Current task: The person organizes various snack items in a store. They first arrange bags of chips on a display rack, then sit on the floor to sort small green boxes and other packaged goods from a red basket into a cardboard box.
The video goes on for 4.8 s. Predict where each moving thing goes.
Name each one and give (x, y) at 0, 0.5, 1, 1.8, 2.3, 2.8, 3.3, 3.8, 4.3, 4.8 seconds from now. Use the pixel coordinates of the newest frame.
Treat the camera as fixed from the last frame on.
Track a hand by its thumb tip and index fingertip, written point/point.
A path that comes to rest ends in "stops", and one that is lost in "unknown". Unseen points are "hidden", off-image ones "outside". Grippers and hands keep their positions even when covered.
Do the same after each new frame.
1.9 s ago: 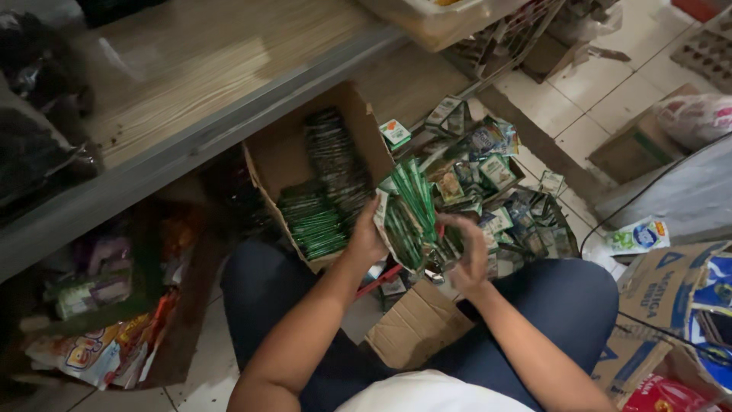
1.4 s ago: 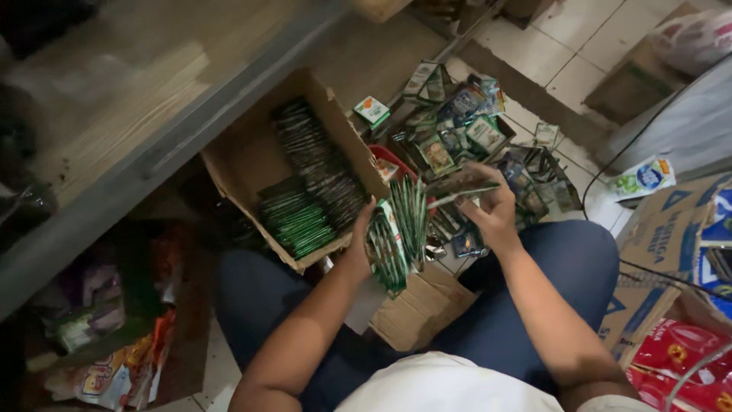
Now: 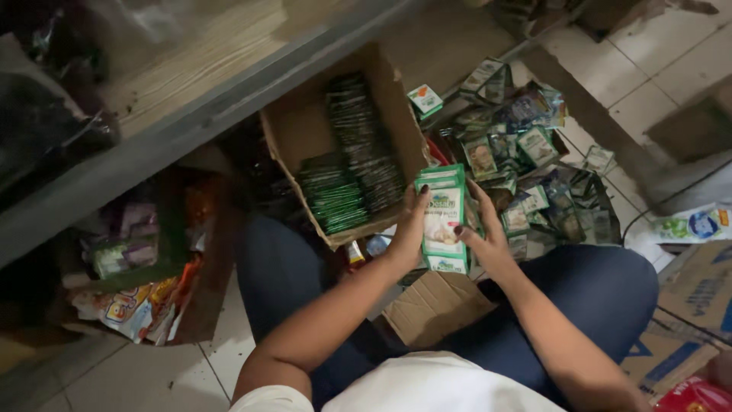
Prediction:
stack of green and white sachets: (444, 217) (409, 166) (317, 119) (317, 138) (309, 139) stops
left hand: (427, 191)/(429, 178) (384, 170)/(370, 150) (375, 183)/(344, 148) (366, 217)/(355, 189) (410, 204)/(391, 164) (449, 254)/(460, 211) (437, 251)/(445, 210) (442, 250)/(442, 215) (441, 247)/(435, 220) (457, 244)/(455, 214)
right hand: (453, 234)/(471, 182) (413, 175)/(420, 146) (320, 137)/(332, 79) (334, 147)/(310, 117) (440, 170)/(433, 137) (460, 250)/(457, 230) (452, 256)/(447, 235) (487, 205)/(494, 186) (497, 190)/(498, 183) (522, 174)/(525, 165)

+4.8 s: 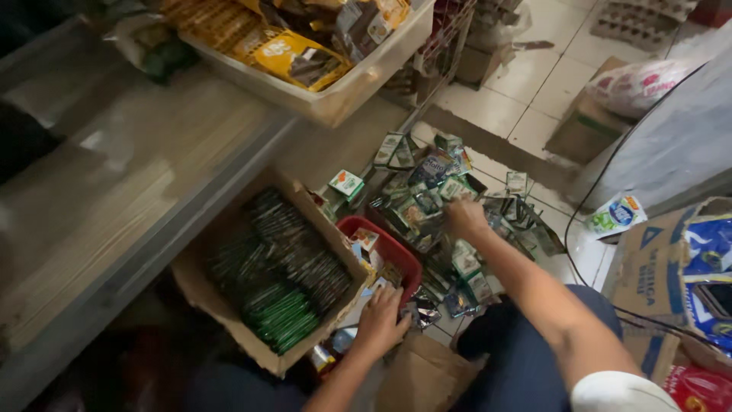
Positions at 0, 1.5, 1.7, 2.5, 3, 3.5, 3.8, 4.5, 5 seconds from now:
folded strip of green sachets with food picture: hidden (362, 267) (346, 273) (383, 276) (395, 287) (348, 273) (379, 271) (364, 267) (251, 233)
left hand: (411, 315)/(399, 285) (352, 275)/(360, 256) (329, 270)/(336, 253) (377, 280)/(367, 261) (391, 287)/(381, 268) (329, 266)/(316, 249) (376, 279)/(357, 257) (331, 281)/(333, 260) (351, 290)/(329, 275)
right hand: (448, 224)/(448, 215) (395, 305)/(386, 288) (394, 308)/(388, 301) (418, 303)/(402, 255) (412, 286)/(417, 249) (410, 312)/(399, 296) (405, 302)/(398, 269) (366, 281)/(364, 264) (262, 224)/(239, 211)

